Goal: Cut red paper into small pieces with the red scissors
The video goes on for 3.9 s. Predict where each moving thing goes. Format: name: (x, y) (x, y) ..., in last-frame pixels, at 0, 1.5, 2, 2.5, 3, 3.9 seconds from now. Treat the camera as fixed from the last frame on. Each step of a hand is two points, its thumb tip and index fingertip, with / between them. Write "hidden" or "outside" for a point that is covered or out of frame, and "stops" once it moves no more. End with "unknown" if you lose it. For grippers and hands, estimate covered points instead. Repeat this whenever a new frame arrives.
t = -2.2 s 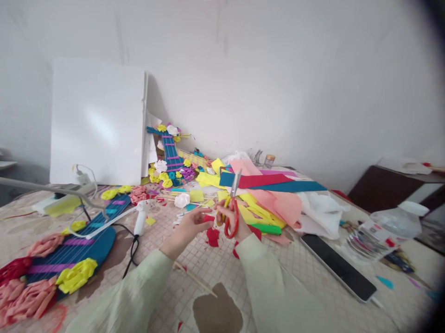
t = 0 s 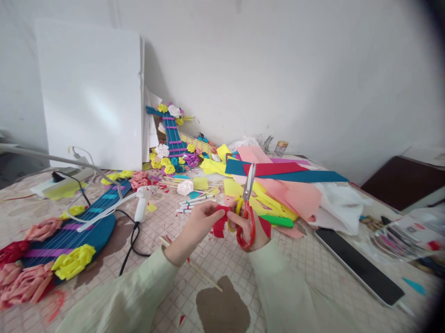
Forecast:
red and yellow handled scissors: (245, 205) (241, 206) (248, 204) (234, 213) (218, 223) (215, 228)
small folded red paper piece: (222, 213) (222, 210) (225, 207) (206, 186) (193, 183) hidden
left hand: (226, 212)/(223, 217) (227, 208)/(216, 218) (226, 210)/(220, 216) (206, 188)/(206, 191) (199, 181)/(197, 183) unknown
right hand: (227, 211)/(231, 208) (220, 220)/(229, 209) (230, 209)/(234, 205) (220, 222)/(223, 219) (207, 243)/(210, 237) (200, 246)/(207, 241)

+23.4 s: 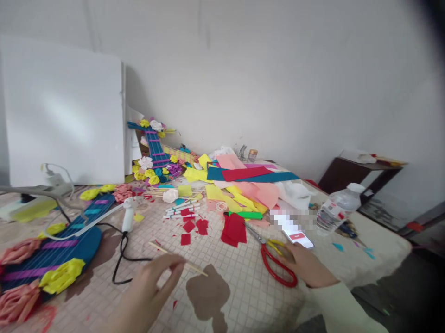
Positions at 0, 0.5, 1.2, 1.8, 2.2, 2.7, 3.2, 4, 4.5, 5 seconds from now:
red and yellow handled scissors: (268, 248) (272, 253) (243, 201) (238, 194) (238, 200) (216, 211) (205, 221) stops
small folded red paper piece: (186, 240) (188, 238) (212, 205) (208, 200) (208, 206) (196, 196) stops
left hand: (181, 261)/(188, 259) (185, 243)/(191, 242) (214, 201)/(212, 205) (208, 199)/(206, 205) (212, 204)/(209, 213) (199, 194)/(198, 203) (194, 192)/(194, 200) stops
right hand: (278, 259)/(281, 257) (285, 265)/(285, 268) (222, 206)/(235, 207) (214, 196)/(226, 199) (216, 202)/(228, 205) (205, 216)/(201, 218) (198, 224)/(193, 230) (198, 222)/(195, 234) stops

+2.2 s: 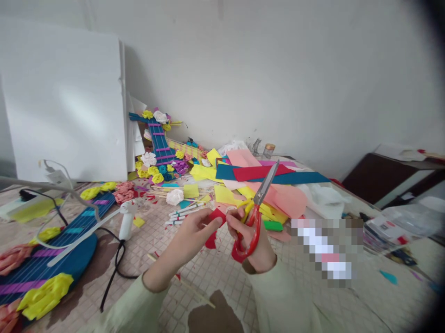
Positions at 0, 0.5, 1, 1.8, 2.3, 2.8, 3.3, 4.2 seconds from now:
red and yellow handled scissors: (254, 209) (226, 223) (213, 233) stops
small folded red paper piece: (217, 217) (202, 205) (197, 202) (200, 204) (200, 204) (201, 203) (199, 202) (197, 200)
left hand: (222, 219)/(218, 230) (205, 204)/(204, 215) (199, 201)/(200, 211) (202, 203)/(201, 213) (202, 203)/(203, 214) (200, 202)/(201, 212) (197, 201)/(200, 211) (193, 198)/(196, 208)
right hand: (228, 216)/(242, 218) (212, 237)/(208, 234) (204, 245)/(198, 247) (204, 241)/(200, 253) (204, 239)/(203, 253) (205, 239)/(203, 256) (204, 239)/(203, 257) (202, 240)/(205, 263)

